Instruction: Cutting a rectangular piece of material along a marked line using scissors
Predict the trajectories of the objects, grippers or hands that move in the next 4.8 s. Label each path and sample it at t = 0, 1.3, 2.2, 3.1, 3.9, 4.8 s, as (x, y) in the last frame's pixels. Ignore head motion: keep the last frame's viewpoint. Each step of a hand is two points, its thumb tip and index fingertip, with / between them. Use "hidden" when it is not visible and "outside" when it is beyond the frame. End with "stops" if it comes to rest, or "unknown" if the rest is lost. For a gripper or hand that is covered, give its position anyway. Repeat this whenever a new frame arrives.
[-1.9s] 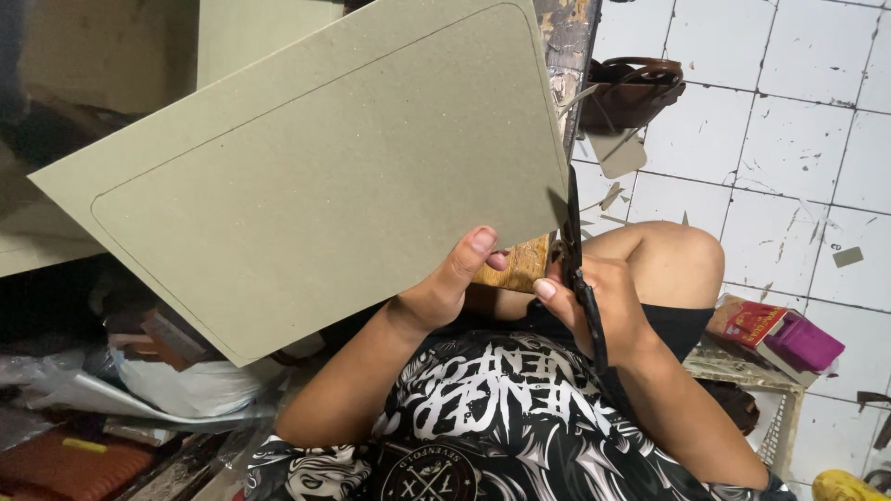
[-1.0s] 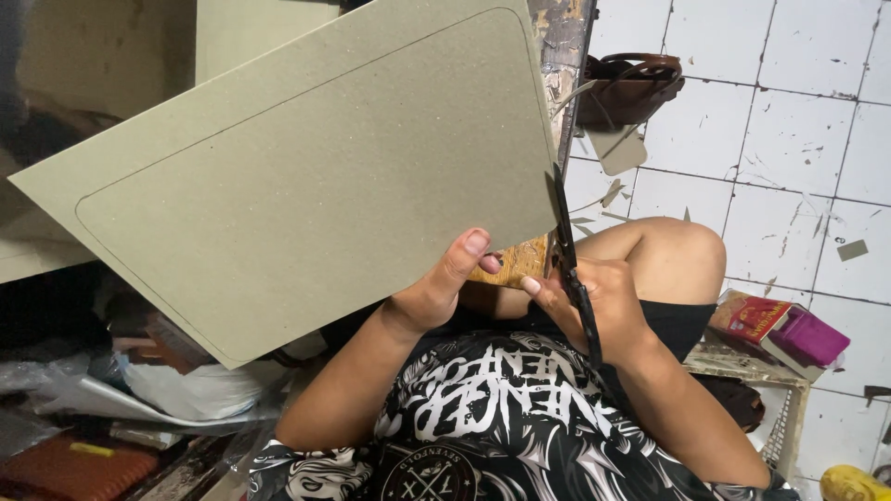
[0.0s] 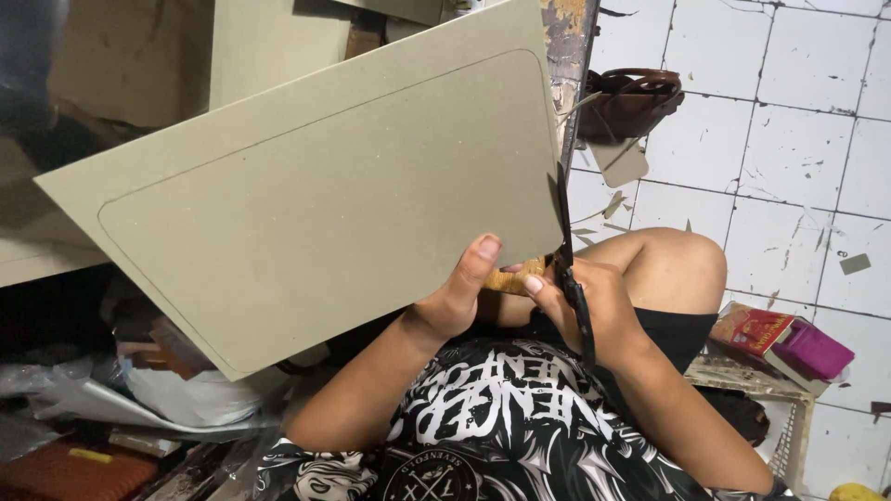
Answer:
grey-green cardboard sheet with marked outline: (338, 198) (346, 200) (367, 209) (381, 222) (388, 220) (413, 222)
large black scissors: (568, 266) (569, 265) (576, 262) (584, 256) (584, 249) (607, 241)
left hand: (489, 246)/(503, 261) (507, 258)/(522, 250) (504, 262)/(523, 253) (520, 279)/(539, 280) (520, 276)/(540, 290) (521, 284)/(540, 309)
right hand: (525, 280)/(544, 306) (524, 279)/(548, 304) (537, 280)/(561, 308) (541, 281)/(572, 299) (539, 276)/(574, 296) (568, 261)/(590, 290)

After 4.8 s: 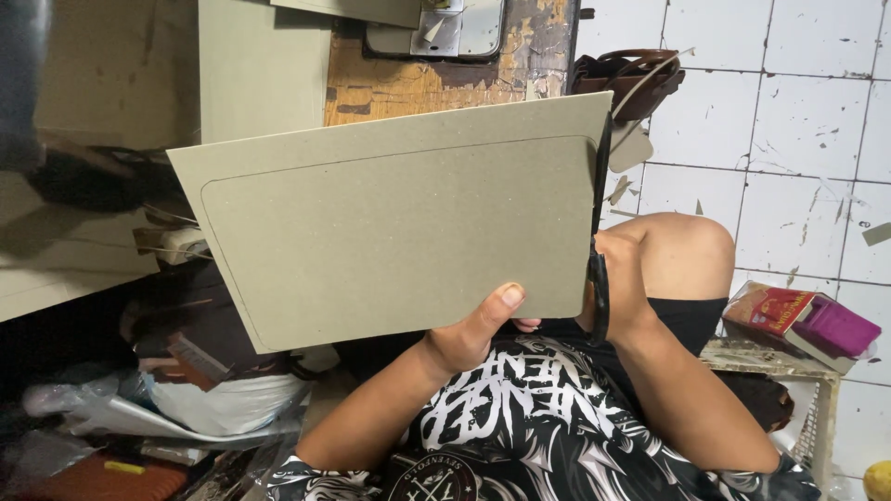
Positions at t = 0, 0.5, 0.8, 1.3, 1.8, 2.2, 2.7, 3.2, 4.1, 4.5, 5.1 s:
grey-green cardboard sheet with marked outline: (401, 225) (394, 224) (388, 221) (373, 204) (360, 189) (355, 177) (338, 155) (320, 131) (307, 123) (312, 112) (337, 113)
large black scissors: (596, 234) (598, 230) (601, 228) (605, 231) (605, 238) (606, 242) (599, 246) (590, 246) (583, 254) (580, 265) (575, 270)
left hand: (512, 281)/(533, 306) (509, 290)/(527, 303) (506, 292)/(525, 305) (499, 285)/(509, 304) (488, 287)/(499, 308) (480, 289)/(488, 310) (452, 285)/(461, 297) (425, 265)/(415, 215) (412, 253)/(378, 190) (403, 248)/(375, 182) (402, 239)/(371, 175)
right hand: (556, 257)/(583, 285) (559, 235)/(573, 270) (571, 246)/(581, 274) (550, 243)/(576, 272) (559, 251)/(580, 275) (566, 257)/(580, 279) (563, 265)/(572, 274) (557, 271)/(569, 282) (547, 276)/(557, 286) (549, 284)/(565, 298) (551, 293)/(575, 313)

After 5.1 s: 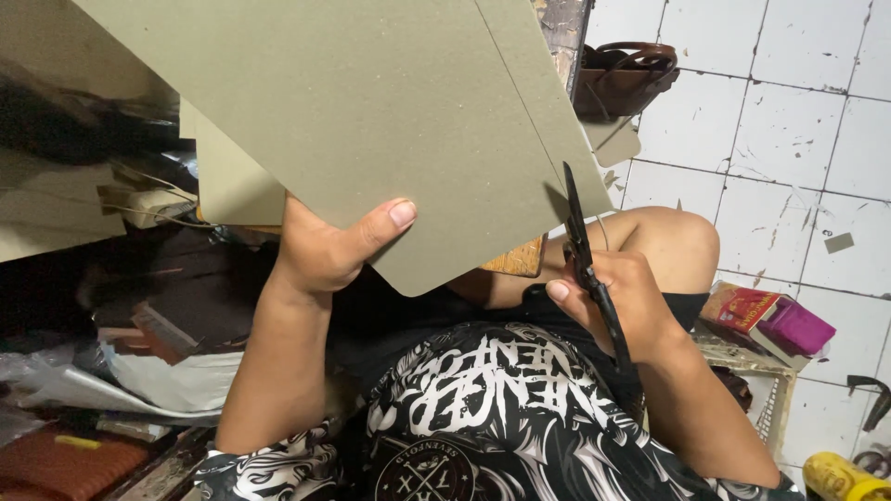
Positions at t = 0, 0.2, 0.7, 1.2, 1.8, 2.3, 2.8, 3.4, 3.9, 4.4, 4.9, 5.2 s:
grey-green cardboard sheet with marked outline: (355, 77) (362, 77) (362, 80) (363, 79) (358, 76) (386, 63) (404, 68) (423, 86) (434, 96) (432, 110) (327, 124) (340, 126)
large black scissors: (582, 262) (581, 263) (577, 265) (573, 266) (571, 262) (565, 254) (575, 255) (585, 261) (590, 257) (580, 257) (682, 229) (654, 236)
left hand: (414, 218)/(387, 147) (407, 216)/(386, 147) (406, 219)/(379, 141) (402, 217)/(376, 142) (404, 216)/(376, 143) (407, 196)/(380, 136) (424, 209)/(410, 161) (450, 239)/(441, 198) (456, 249)/(446, 205) (455, 258)/(442, 216) (382, 257)/(362, 222) (394, 253)/(371, 215)
right hand: (556, 284)/(579, 305) (555, 284)/(579, 309) (549, 287)/(576, 312) (541, 285)/(574, 313) (543, 276)/(575, 303) (531, 274)/(559, 299) (536, 273)/(558, 300) (539, 268)/(540, 288) (571, 233)/(568, 285) (535, 262)/(555, 288) (602, 267)/(625, 214) (593, 262)/(601, 249)

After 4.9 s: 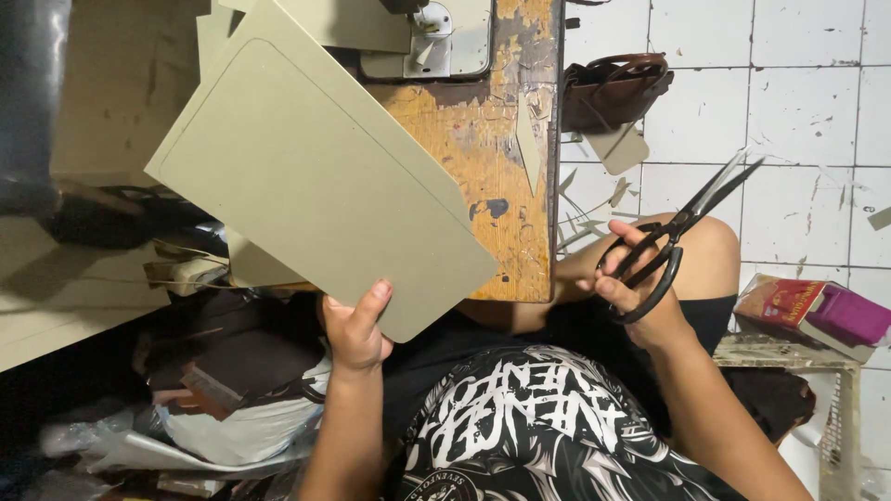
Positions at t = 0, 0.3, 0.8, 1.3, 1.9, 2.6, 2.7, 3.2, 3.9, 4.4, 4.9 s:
grey-green cardboard sheet with marked outline: (320, 178) (331, 178) (358, 157) (393, 155) (397, 159) (397, 161) (396, 161) (398, 161) (416, 163) stops
large black scissors: (671, 232) (646, 242) (610, 283) (570, 309) (569, 302) (567, 300) (567, 298) (566, 295) (575, 285) stops
left hand: (383, 292)/(361, 262) (393, 287)/(368, 255) (416, 283)/(393, 245) (423, 284)/(415, 252) (424, 280)/(414, 246) (423, 280)/(411, 247) (424, 282)/(410, 246) (426, 282)/(412, 244) (438, 290)/(432, 256) stops
right hand: (596, 279)/(615, 223) (589, 274)/(597, 260) (554, 329)/(562, 326) (533, 332)/(542, 321) (536, 326)/(561, 339) (539, 323)/(567, 344) (536, 323)/(567, 344) (531, 320)/(566, 344) (540, 310)/(560, 328) (537, 315)/(573, 336) (538, 309)/(575, 334)

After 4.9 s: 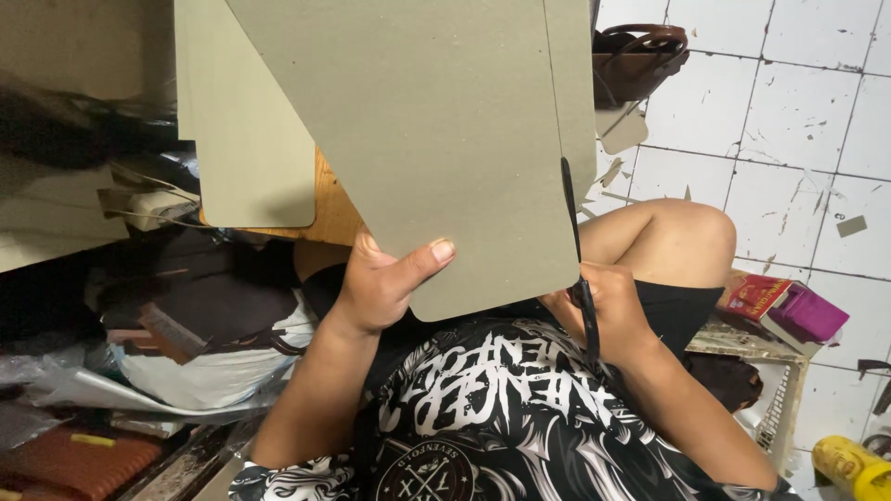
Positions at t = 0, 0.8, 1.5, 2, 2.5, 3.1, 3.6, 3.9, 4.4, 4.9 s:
grey-green cardboard sheet with marked outline: (432, 109) (433, 115) (421, 137) (398, 127) (409, 138) (485, 174) (505, 188) (497, 181) (460, 156) (454, 157)
large black scissors: (581, 262) (580, 258) (569, 263) (556, 285) (553, 283) (599, 240) (609, 235) (603, 234) (575, 259) (575, 255)
left hand: (443, 255)/(442, 217) (447, 263)/(446, 231) (419, 232)/(419, 202) (388, 208)/(379, 165) (407, 219)/(395, 179) (480, 260)/(474, 221) (490, 271)/(489, 234) (476, 266)/(475, 227) (450, 245)/(447, 208) (444, 250)/(445, 221)
right hand: (544, 284)/(580, 313) (543, 278)/(587, 312) (539, 295)/(576, 316) (529, 319)/(519, 308) (524, 315)/(520, 304) (517, 299)/(511, 283) (523, 284)/(517, 266) (523, 283)/(517, 260) (537, 303)/(529, 275) (541, 294)/(550, 302)

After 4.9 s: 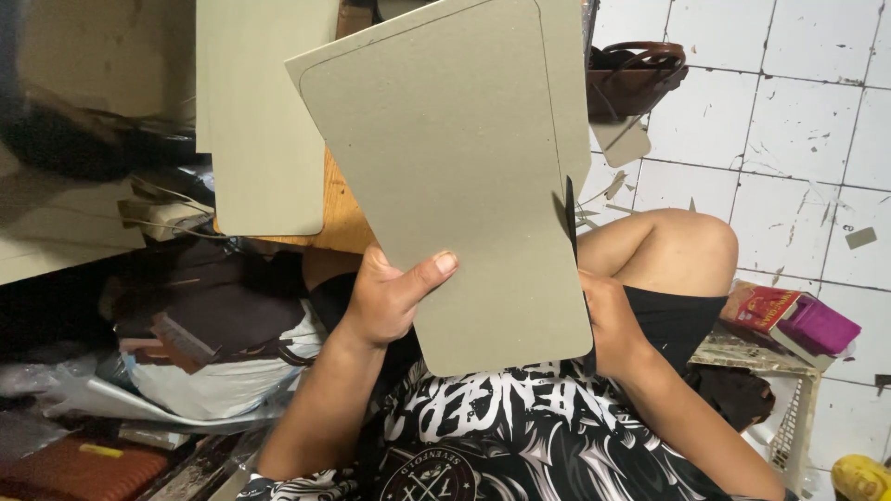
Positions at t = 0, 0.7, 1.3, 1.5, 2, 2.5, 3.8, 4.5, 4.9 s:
grey-green cardboard sheet with marked outline: (457, 174) (456, 175) (459, 180) (440, 202) (464, 217) (460, 217) (480, 233) (495, 245) (500, 250)
large black scissors: (578, 269) (577, 269) (574, 269) (561, 277) (573, 276) (571, 275) (576, 272) (586, 263) (586, 259)
left hand: (448, 265)/(448, 236) (446, 265)/(446, 234) (443, 274)/(438, 241) (422, 248)/(420, 223) (436, 260)/(437, 237) (436, 263)/(439, 234) (448, 276)/(453, 248) (459, 282)/(467, 261) (463, 284)/(470, 268)
right hand: (544, 307)/(553, 315) (543, 297)/(579, 327) (541, 303)/(579, 328) (531, 314)/(565, 334) (544, 305)/(575, 330) (538, 304)/(578, 333) (540, 298)/(576, 326) (547, 295)/(577, 318) (546, 294)/(578, 313)

